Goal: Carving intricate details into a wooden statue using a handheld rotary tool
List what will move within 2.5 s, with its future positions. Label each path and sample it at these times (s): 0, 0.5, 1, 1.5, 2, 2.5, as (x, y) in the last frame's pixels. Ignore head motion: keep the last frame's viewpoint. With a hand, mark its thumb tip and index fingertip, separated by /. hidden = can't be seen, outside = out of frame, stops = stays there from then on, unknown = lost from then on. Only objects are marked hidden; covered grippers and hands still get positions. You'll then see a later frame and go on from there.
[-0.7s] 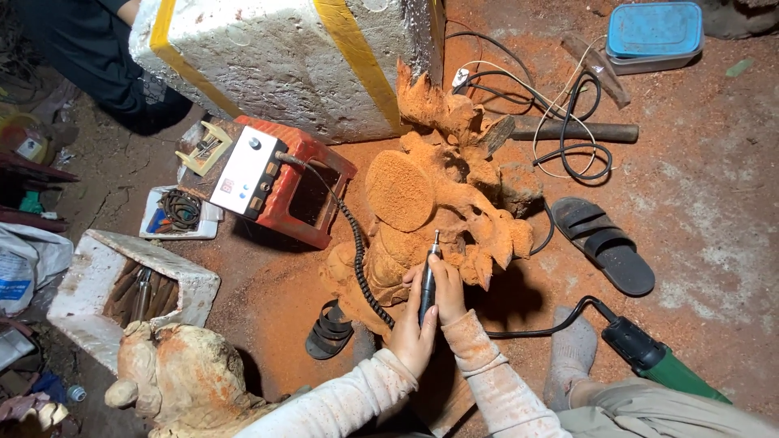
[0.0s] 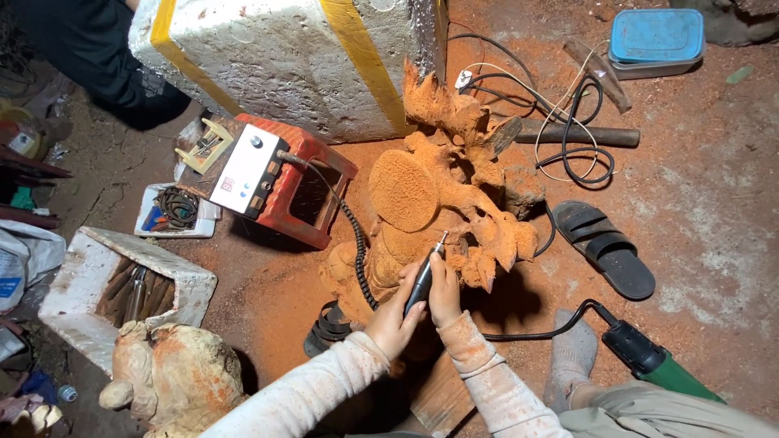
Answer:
black handheld rotary carving tool: (422, 281) (409, 276) (414, 275) (412, 271) (412, 273) (403, 271)
left hand: (418, 306)/(415, 267) (410, 301)/(401, 264) (413, 301)/(408, 261) (417, 293)/(408, 253) (417, 293)/(411, 255) (397, 300)/(392, 259)
right hand: (437, 256)/(412, 272) (418, 248)/(399, 272) (428, 247)/(401, 269) (414, 234)/(404, 261) (421, 236)/(411, 259) (431, 245)/(410, 254)

